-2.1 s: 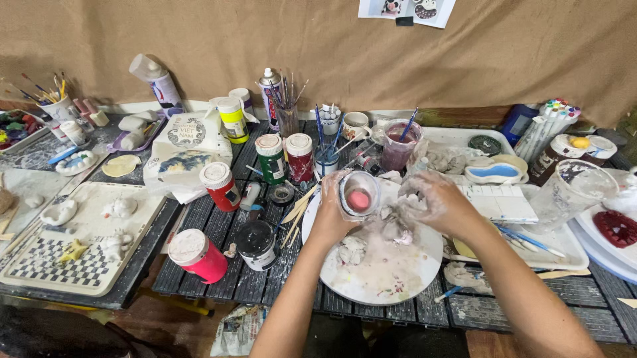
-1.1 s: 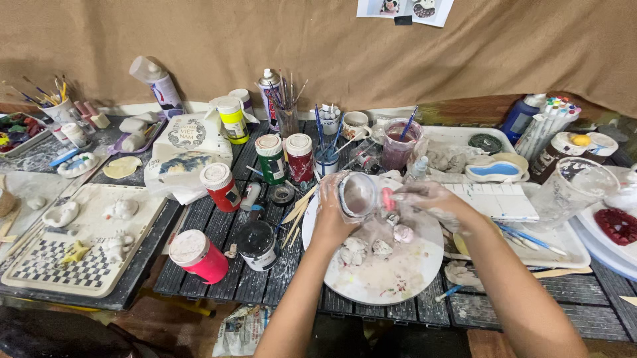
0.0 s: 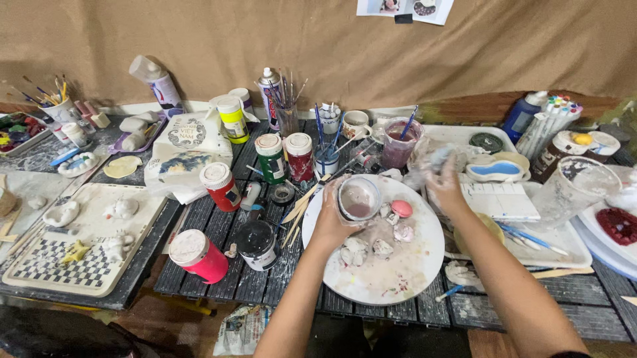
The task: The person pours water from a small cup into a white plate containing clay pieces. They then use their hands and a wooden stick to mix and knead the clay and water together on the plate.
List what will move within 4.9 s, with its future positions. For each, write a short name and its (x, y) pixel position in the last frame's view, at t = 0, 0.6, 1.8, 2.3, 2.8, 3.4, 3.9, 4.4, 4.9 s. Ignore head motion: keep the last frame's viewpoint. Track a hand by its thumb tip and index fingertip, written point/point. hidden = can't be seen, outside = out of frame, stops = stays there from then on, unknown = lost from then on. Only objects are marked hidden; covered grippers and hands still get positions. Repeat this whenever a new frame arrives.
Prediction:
small clear plastic cup: (358, 199) (357, 201) (337, 220) (344, 226) (343, 227) (338, 191) (336, 198) (329, 218) (329, 218)
small clear spray bottle: (436, 161) (389, 192) (401, 203) (413, 199) (420, 194) (458, 176) (414, 171) (408, 183) (408, 183)
left hand: (372, 225)/(346, 177) (372, 226)/(346, 177) (341, 251)/(330, 191) (335, 260)/(340, 203) (335, 257)/(342, 204) (348, 212)/(320, 169) (347, 218)/(310, 186) (360, 234)/(302, 198) (374, 241)/(315, 203)
right hand: (422, 166)/(447, 139) (386, 209)/(372, 179) (402, 225)/(392, 181) (410, 220)/(415, 190) (412, 211)/(405, 171) (448, 161)/(484, 129) (405, 177)/(411, 152) (377, 241)/(379, 208) (380, 241)/(385, 219)

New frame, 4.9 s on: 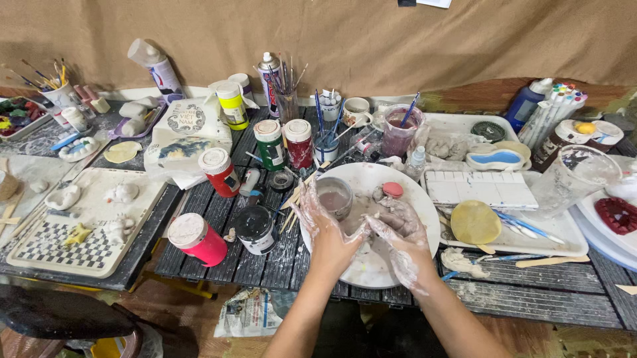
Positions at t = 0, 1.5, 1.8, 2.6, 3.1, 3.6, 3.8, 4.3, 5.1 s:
small clear plastic cup: (331, 198) (331, 198) (331, 198) (331, 198) (331, 198) (322, 212) (346, 199) (380, 190) (443, 187)
large grey clay lump: hidden (364, 248) (360, 246) (355, 242) (355, 243) (352, 246) (332, 257) (337, 254) (345, 251)
round white turntable plate: (370, 225) (370, 225) (370, 225) (364, 224) (366, 225) (354, 231) stops
left hand: (374, 226)/(315, 188) (380, 256)/(363, 232) (373, 259)/(352, 213) (366, 257)/(329, 208) (347, 260)/(339, 224) (346, 237)/(305, 189) (357, 226)/(331, 169) (389, 209)/(378, 168) (353, 267)/(337, 223)
right hand: (379, 226)/(385, 205) (385, 265)/(375, 234) (380, 268)/(366, 241) (374, 266)/(362, 243) (377, 264)/(365, 241) (366, 275)/(351, 252) (351, 280)/(340, 257) (311, 291)/(308, 257) (364, 279)/(354, 238)

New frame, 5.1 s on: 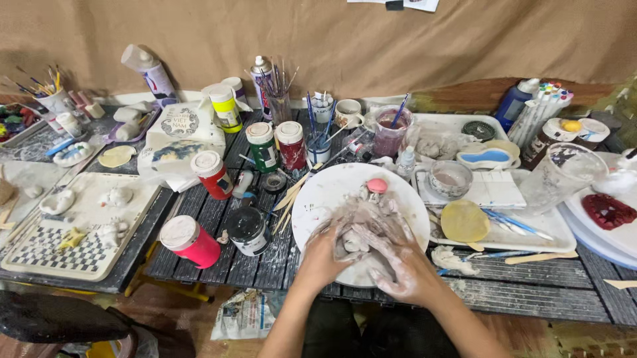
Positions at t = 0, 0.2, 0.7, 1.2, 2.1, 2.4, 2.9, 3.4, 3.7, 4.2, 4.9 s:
large grey clay lump: (354, 242) (357, 236) (366, 235) (368, 234) (369, 232) (374, 232) (374, 230) (378, 228) (377, 230) stops
left hand: (360, 259)/(344, 215) (363, 253)/(352, 207) (368, 254)/(344, 193) (374, 257)/(349, 193) (374, 256)/(360, 201) (368, 253)/(361, 205) (372, 249)/(368, 206) (367, 248)/(366, 205) (373, 246)/(364, 203) (370, 253)/(361, 207) (371, 257)/(352, 202)
right hand: (371, 270)/(362, 230) (381, 270)/(371, 232) (390, 269)/(376, 230) (383, 255)/(375, 229) (392, 267)/(383, 236) (409, 261)/(400, 234) (384, 285)/(390, 237) (386, 280)/(405, 230) (383, 274)/(407, 226) (376, 271)/(395, 217) (379, 254)/(383, 208)

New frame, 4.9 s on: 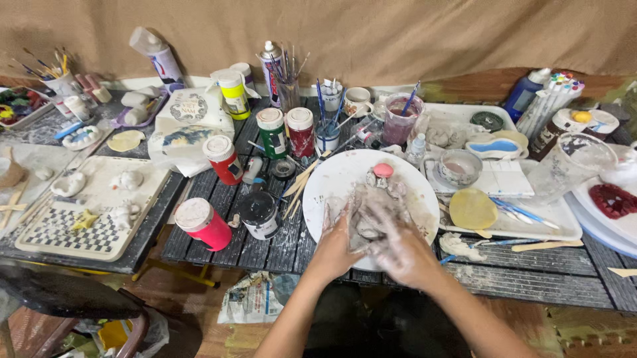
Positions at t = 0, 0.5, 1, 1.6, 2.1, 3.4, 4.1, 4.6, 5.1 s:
large grey clay lump: (368, 227) (365, 224) (366, 219) (364, 226) (370, 224) (345, 210) (347, 214) (347, 216) (343, 218)
wooden sculpting stick: (466, 231) (466, 231) (466, 231) (466, 231) (491, 227) (399, 211) (409, 225) (393, 217) (377, 225)
left hand: (366, 250)/(346, 197) (366, 252)/(341, 191) (366, 248)/(343, 190) (359, 246)/(353, 207) (372, 244)/(362, 207) (351, 230)/(327, 195) (347, 234)/(340, 196) (349, 240)/(340, 200) (348, 232)/(337, 203)
right hand: (373, 247)/(377, 201) (373, 254)/(373, 211) (373, 236)/(371, 205) (461, 237)/(466, 222) (492, 236)/(496, 229) (430, 234)/(428, 221) (436, 253)/(435, 236) (408, 232)/(408, 221) (391, 246)/(383, 228)

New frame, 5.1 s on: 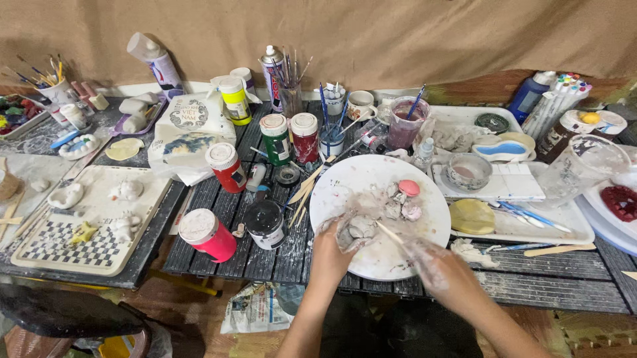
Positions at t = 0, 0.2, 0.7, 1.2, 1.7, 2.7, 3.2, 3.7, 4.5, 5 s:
wooden sculpting stick: (395, 238) (389, 229) (384, 229) (382, 239) (375, 234) (380, 250) (392, 241) (387, 245) (383, 247) (376, 247)
left hand: (364, 245)/(352, 214) (363, 246)/(351, 216) (363, 247)/(352, 214) (364, 247)/(349, 210) (366, 257)/(347, 209) (370, 258)/(344, 211) (370, 256)/(344, 210) (373, 259)/(342, 209) stops
right hand: (408, 258)/(398, 240) (411, 258)/(405, 236) (404, 256)/(395, 239) (399, 260)/(394, 247) (401, 261)/(395, 247) (403, 273)/(395, 260) (412, 253)/(408, 245) (406, 242)/(398, 229) (406, 261)/(398, 249) (403, 268)/(400, 259)

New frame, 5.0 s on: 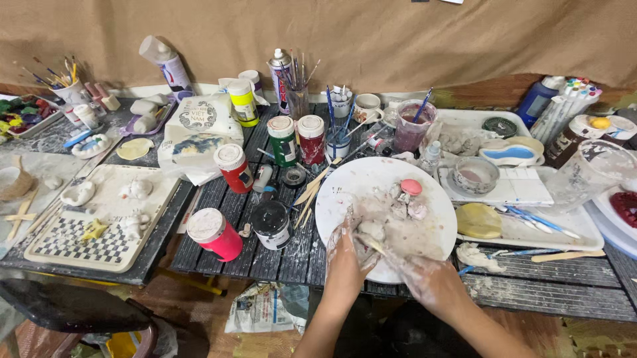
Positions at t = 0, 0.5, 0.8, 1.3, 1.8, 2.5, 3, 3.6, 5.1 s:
wooden sculpting stick: (378, 248) (390, 249) (380, 250) (397, 237) (396, 240) (403, 237) (381, 238) (405, 232) (392, 243)
right hand: (406, 269)/(403, 260) (415, 267)/(409, 261) (412, 269)/(399, 256) (420, 265)/(414, 251) (420, 268)/(413, 256) (422, 266)/(415, 252) (408, 263)/(397, 247) (417, 249)/(409, 240) (412, 256)/(411, 244)

